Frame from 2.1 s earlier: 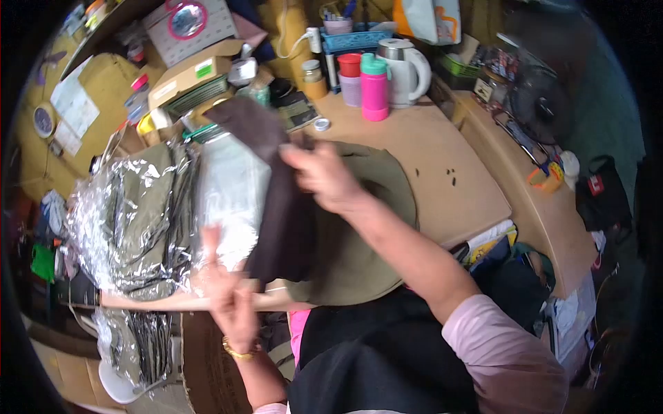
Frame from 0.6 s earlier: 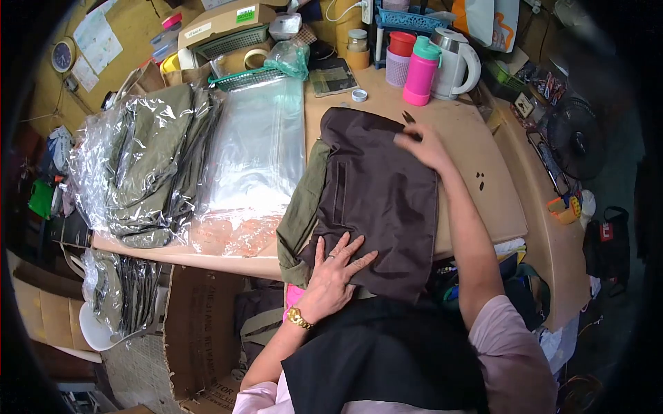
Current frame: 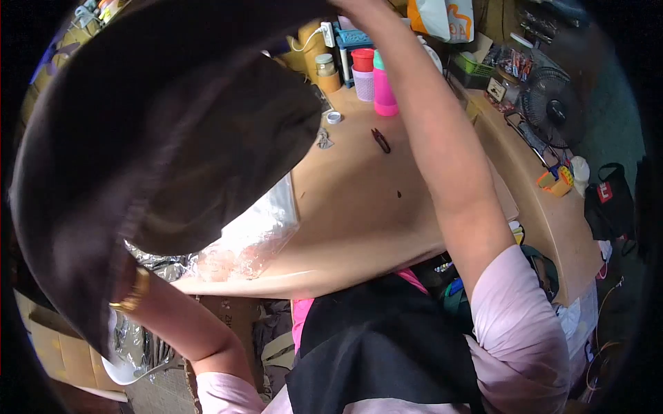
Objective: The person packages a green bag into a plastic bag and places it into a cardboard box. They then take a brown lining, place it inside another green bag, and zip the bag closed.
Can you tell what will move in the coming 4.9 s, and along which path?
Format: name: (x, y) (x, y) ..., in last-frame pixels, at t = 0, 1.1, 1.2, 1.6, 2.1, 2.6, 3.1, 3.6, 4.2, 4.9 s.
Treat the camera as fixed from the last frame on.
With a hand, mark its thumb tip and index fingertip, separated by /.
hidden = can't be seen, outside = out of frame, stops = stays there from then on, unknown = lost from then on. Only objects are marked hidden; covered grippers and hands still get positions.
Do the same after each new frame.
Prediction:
olive green bag with brown lining: (192, 140) (306, 213) (305, 213) (320, 210) (299, 242) (298, 245) hidden hidden (370, 298) (419, 240)
left hand: (87, 139)/(75, 96) (358, 239)/(359, 216) (359, 237)/(358, 217) (268, 213)/(265, 212) (313, 231)/(296, 226) (319, 224)/(318, 223) (363, 249)/(356, 254) (287, 227)/(300, 166) (315, 206)/(354, 229) (373, 181)/(380, 147)
right hand: outside (371, 228)/(363, 225) (379, 217)/(371, 209) (366, 219)/(378, 187) (366, 213)/(361, 201) (332, 259)/(319, 234) unknown

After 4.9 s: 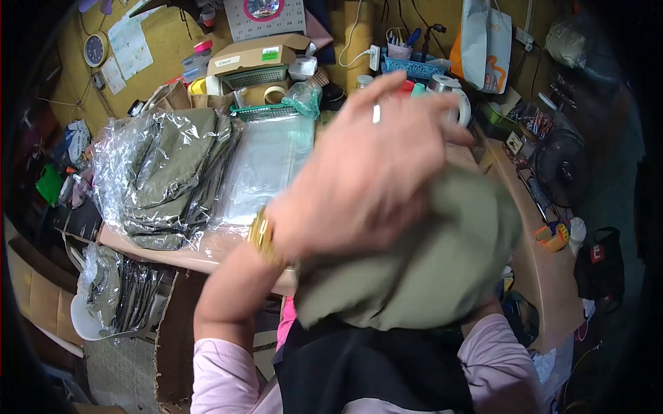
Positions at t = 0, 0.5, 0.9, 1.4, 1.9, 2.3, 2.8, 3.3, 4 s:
olive green bag with brown lining: (425, 259) (400, 254) (374, 280) (388, 290) (429, 202) (383, 131) (346, 128) (349, 154) (343, 168)
left hand: (426, 183)/(437, 160) (337, 174)/(340, 179) (355, 183)/(355, 192) (378, 212)/(372, 224) (352, 172)/(354, 182) (349, 179)/(348, 176) (363, 200)/(357, 185) (297, 165)/(287, 153) (301, 205)/(294, 189)
right hand: (436, 201)/(433, 181) (429, 210)/(425, 191) (431, 216)/(427, 197) (440, 219)/(436, 202) (478, 153)/(476, 132) (334, 117)/(340, 95) (324, 139)/(335, 118) (366, 160)/(374, 139) (398, 213)/(407, 195)

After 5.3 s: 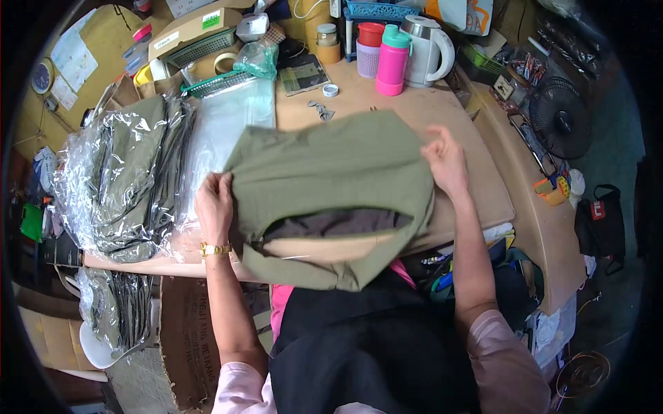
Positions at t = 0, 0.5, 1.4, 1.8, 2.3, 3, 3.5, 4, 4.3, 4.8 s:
olive green bag with brown lining: (329, 181) (314, 167) (321, 160) (329, 161) (330, 163) (338, 164) (338, 164) (313, 168) stops
left hand: (236, 183)/(226, 175) (293, 239)/(284, 207) (342, 175)/(342, 161) (303, 223)/(297, 198) (292, 251)/(289, 240) (294, 248)/(288, 243) (286, 247)/(279, 252) (240, 238)/(234, 238) (342, 238)/(331, 215) (297, 242)/(283, 247)
right hand: (422, 150)/(427, 130) (363, 215)/(367, 191) (333, 250)/(327, 223) (348, 233)/(343, 205) (306, 243)/(312, 230) (306, 243)/(311, 237) (320, 225)/(325, 224) (409, 166)/(414, 159) (403, 194)/(403, 185) (401, 179)/(406, 182)

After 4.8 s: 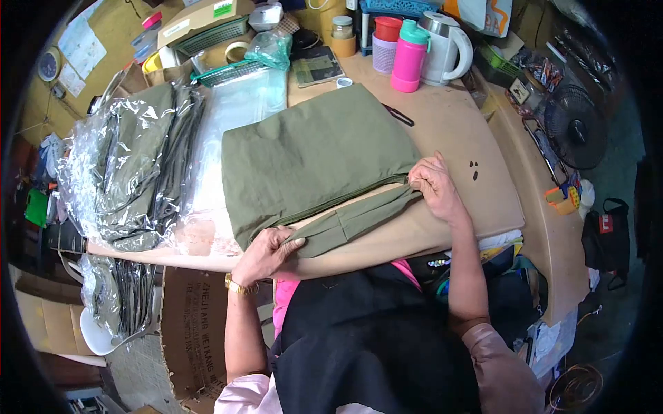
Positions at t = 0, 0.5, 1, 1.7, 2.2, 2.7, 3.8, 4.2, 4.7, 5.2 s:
olive green bag with brown lining: (319, 164) (305, 164) (313, 172) (301, 161) (304, 164) (314, 170) (308, 172) (308, 171) (307, 172) (303, 173)
left hand: (304, 240)/(290, 244) (379, 213)/(360, 213) (332, 211)/(328, 227) (299, 147)/(302, 164) (330, 176)/(321, 193) (318, 219)/(311, 197) (356, 203)/(348, 183) (355, 201)/(349, 181) (357, 203)/(350, 187) (357, 203)/(350, 188)
right hand: (415, 180)/(420, 183) (396, 178)/(400, 176) (400, 156)/(398, 155) (330, 289)/(318, 274) (391, 191)/(367, 195) (410, 196)/(405, 199) (371, 188)/(371, 184) (407, 195)/(411, 210) (370, 196)/(372, 195) (392, 195)/(395, 195)

